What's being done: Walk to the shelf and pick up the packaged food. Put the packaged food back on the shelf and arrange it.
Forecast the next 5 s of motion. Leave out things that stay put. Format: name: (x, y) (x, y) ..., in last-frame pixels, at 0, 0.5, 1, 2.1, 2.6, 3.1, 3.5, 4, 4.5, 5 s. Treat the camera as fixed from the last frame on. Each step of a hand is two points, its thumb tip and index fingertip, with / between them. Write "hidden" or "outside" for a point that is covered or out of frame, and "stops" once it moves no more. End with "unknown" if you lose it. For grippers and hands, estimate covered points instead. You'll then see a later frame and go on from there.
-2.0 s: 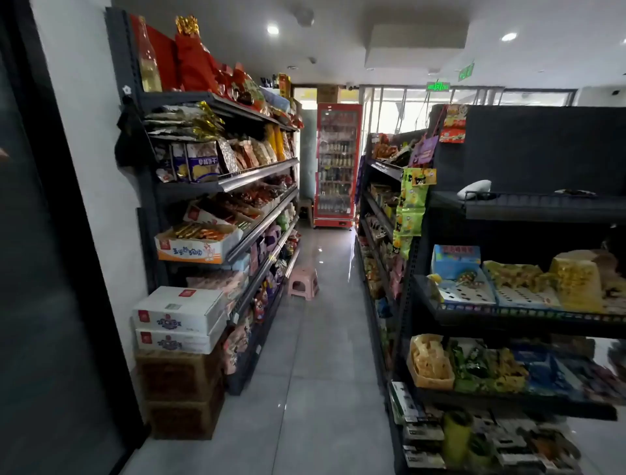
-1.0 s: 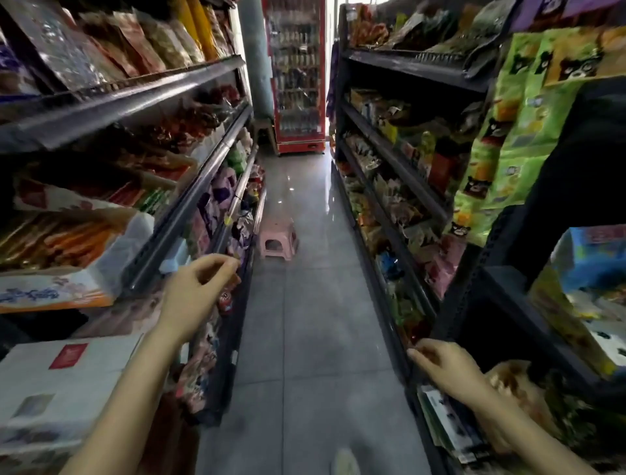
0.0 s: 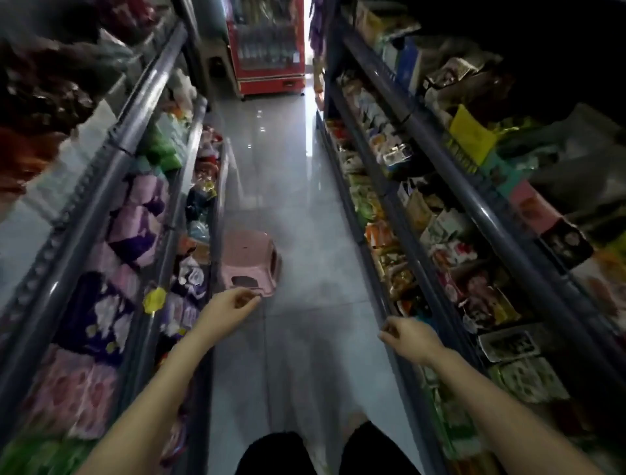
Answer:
purple and white fish snack packet: hidden hidden hidden (389, 140) (389, 140) (397, 155) (396, 148) (368, 139) (367, 139) (351, 120)
gold fish snack packet: hidden hidden hidden hidden (391, 140) (391, 140) (391, 140) (391, 140) (393, 146) (366, 118)
left hand: (259, 301)/(257, 303) (300, 160)/(298, 166) (307, 100)/(307, 105) (340, 95)/(342, 96) (363, 124)/(364, 123) (384, 147)/(387, 142) (385, 145)/(389, 143) (374, 142)/(377, 139) (372, 140)/(375, 140) (355, 121)/(354, 119)
right hand: (377, 332)/(383, 332) (367, 194)/(373, 199) (350, 139)/(354, 145) (353, 114)/(351, 115) (374, 146)/(373, 150) (395, 156)/(405, 166) (396, 156)/(395, 155) (391, 157)/(391, 158) (395, 154)/(401, 162) (371, 131)/(371, 129)

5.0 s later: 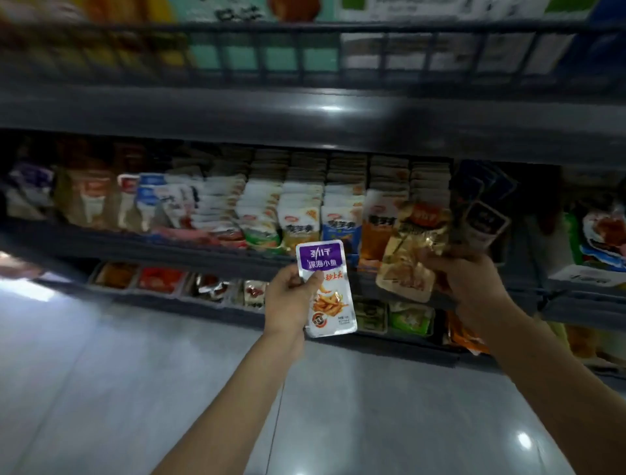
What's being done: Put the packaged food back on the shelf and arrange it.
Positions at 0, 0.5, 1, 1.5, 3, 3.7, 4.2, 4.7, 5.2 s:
purple and white fish snack packet: (327, 288) (19, 328) outside outside (1, 222) outside outside outside outside
gold fish snack packet: (413, 252) (56, 322) outside (40, 191) (54, 185) stops
left hand: (324, 274)/(318, 272) (87, 325)/(79, 296) outside outside (26, 222)/outside (30, 263)/(20, 238) outside (18, 224)/outside outside/(1, 187)
right hand: (414, 253)/(421, 250) (88, 315)/(90, 307) outside (62, 178)/(72, 183) (45, 181)/(36, 173) (30, 251)/(24, 236) (12, 178)/(11, 170) (24, 188)/(29, 191) (21, 200)/(16, 197)

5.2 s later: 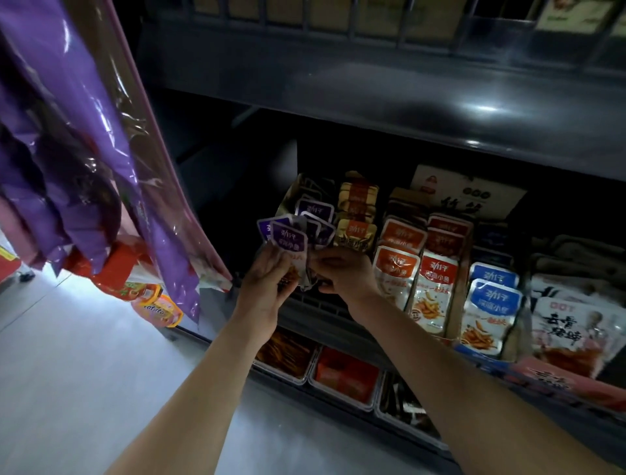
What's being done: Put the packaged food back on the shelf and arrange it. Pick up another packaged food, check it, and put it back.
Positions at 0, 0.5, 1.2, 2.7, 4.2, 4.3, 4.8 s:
purple and white fish snack packet: (291, 251) (274, 243) stops
left hand: (289, 255)/(284, 236) (370, 308)/(363, 290) outside outside outside outside unknown
right hand: (311, 260)/(311, 256) (486, 356)/(494, 351) outside outside outside outside outside

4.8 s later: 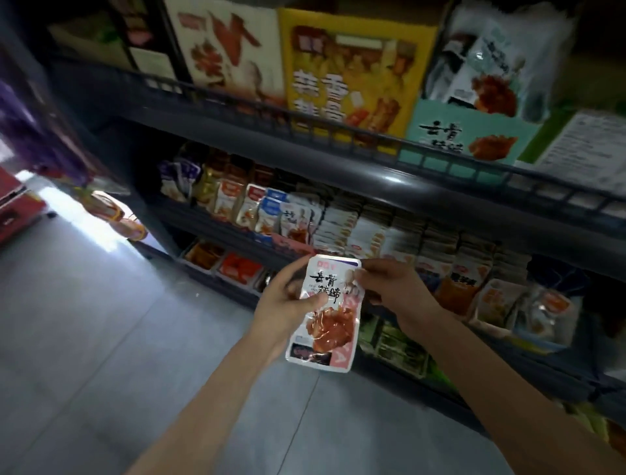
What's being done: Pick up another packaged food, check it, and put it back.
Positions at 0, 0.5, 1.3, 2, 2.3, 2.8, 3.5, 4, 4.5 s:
purple and white fish snack packet: hidden (142, 247) (141, 204) (159, 175) (165, 180) stops
white and pink pork trotter packet: (326, 313) (136, 294) (102, 247) (131, 231) (139, 224) (143, 218) (173, 266) (247, 303) (279, 278)
left hand: (327, 304)/(319, 263) (136, 278)/(122, 254) (99, 239)/(81, 226) (131, 225)/(115, 214) (137, 217)/(123, 207) (139, 211)/(129, 202) (174, 258)/(173, 240) (251, 294)/(251, 264) (269, 279)/(270, 259)
right hand: (351, 276)/(345, 271) (151, 252)/(162, 251) (159, 188)/(155, 185) (175, 170)/(171, 167) (177, 176)/(175, 177) (179, 184)/(179, 185) (188, 250)/(186, 242) (264, 288)/(267, 273) (295, 264)/(297, 250)

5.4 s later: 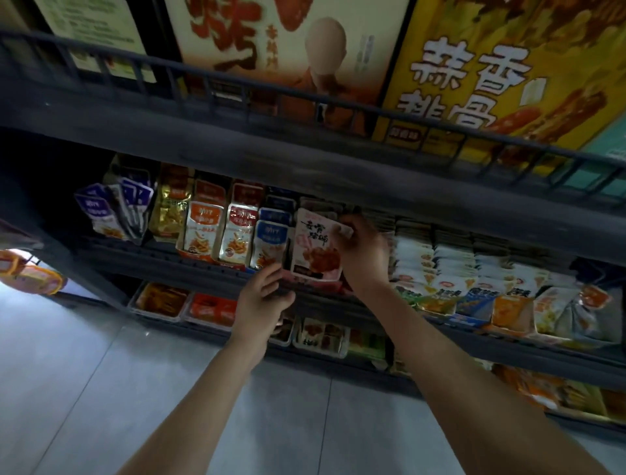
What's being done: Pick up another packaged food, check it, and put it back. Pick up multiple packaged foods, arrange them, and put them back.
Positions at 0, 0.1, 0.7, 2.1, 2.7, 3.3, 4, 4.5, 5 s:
blue and white fish snack packet: hidden hidden hidden hidden (569, 307) outside outside (574, 427) (453, 442)
red and white fish snack packet: hidden hidden hidden hidden hidden hidden outside (607, 421) (467, 416)
left hand: (294, 294)/(284, 261) (296, 279)/(288, 244) (301, 248)/(301, 231) (562, 312)/(573, 307) (577, 337)/(581, 324) (625, 347)/(599, 336) outside/(616, 386) (580, 397)/(555, 375) (478, 417)/(442, 387)
right hand: (337, 228)/(337, 224) (335, 221)/(335, 215) (328, 239)/(327, 235) outside (576, 317)/(575, 314) outside outside outside (503, 394)/(484, 371)

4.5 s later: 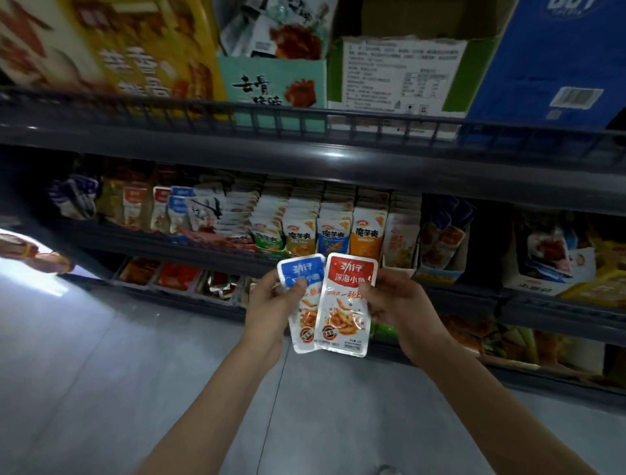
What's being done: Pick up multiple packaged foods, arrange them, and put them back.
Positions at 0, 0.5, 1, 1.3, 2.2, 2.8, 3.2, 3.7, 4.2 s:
blue and white fish snack packet: (304, 304) (174, 302) (50, 299) outside (47, 237) (67, 231) (75, 229) (108, 215) (143, 206)
red and white fish snack packet: (345, 305) (236, 299) (144, 297) (103, 290) (168, 212) (173, 214) (157, 212) stops
left hand: (304, 281)/(301, 270) (206, 287)/(197, 274) (97, 284)/(92, 274) (49, 289)/(47, 271) (76, 240)/(79, 231) (89, 233)/(91, 225) (100, 234)/(98, 220) (128, 232)/(123, 214) (152, 218)/(150, 201)
right hand: (358, 283)/(354, 275) (227, 274)/(228, 263) (113, 276)/(118, 258) (68, 272)/(70, 253) (156, 204)/(153, 191) (155, 205)/(158, 194) (137, 204)/(146, 185) (157, 213)/(149, 200) (186, 195)/(183, 192)

